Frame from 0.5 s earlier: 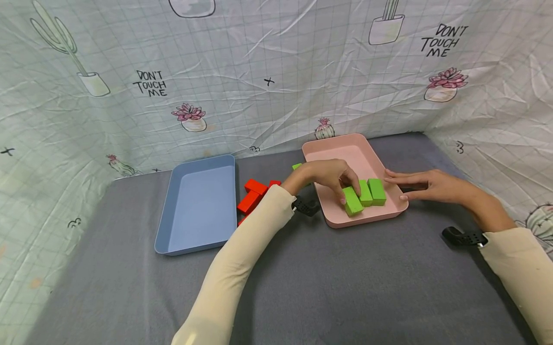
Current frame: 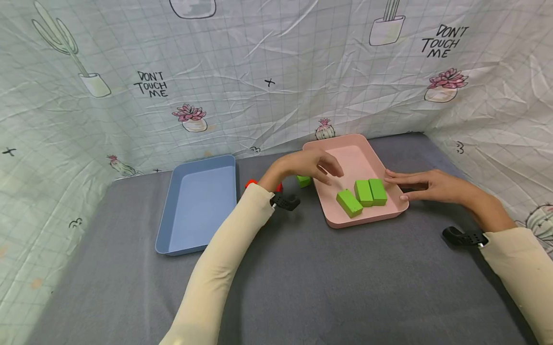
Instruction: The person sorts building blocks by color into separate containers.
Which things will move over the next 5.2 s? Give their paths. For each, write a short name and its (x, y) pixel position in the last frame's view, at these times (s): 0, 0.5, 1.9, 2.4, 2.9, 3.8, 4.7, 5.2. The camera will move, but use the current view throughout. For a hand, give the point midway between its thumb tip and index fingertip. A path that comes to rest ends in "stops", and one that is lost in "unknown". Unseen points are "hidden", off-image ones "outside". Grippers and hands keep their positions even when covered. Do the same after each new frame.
green rectangular block: (303, 178) (303, 178) (301, 180) (300, 177) (305, 177) (314, 176) (319, 182) (321, 181)
left hand: (335, 181) (303, 169) (299, 177) (300, 174) (304, 174) (311, 173) (315, 178) (317, 179)

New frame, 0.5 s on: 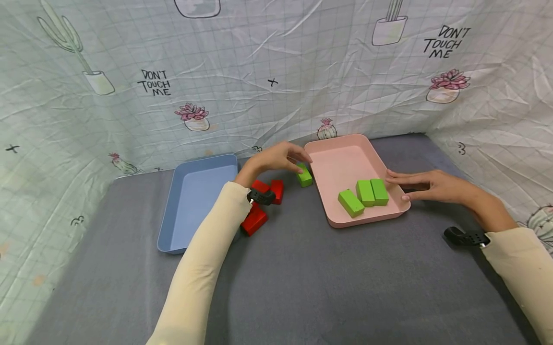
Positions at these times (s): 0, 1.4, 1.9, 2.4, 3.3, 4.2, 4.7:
green rectangular block: (303, 175) (304, 177) (304, 175) (309, 173) (319, 172) (324, 177) (327, 176)
left hand: (305, 168) (301, 176) (302, 173) (306, 173) (314, 172) (318, 177) (320, 178)

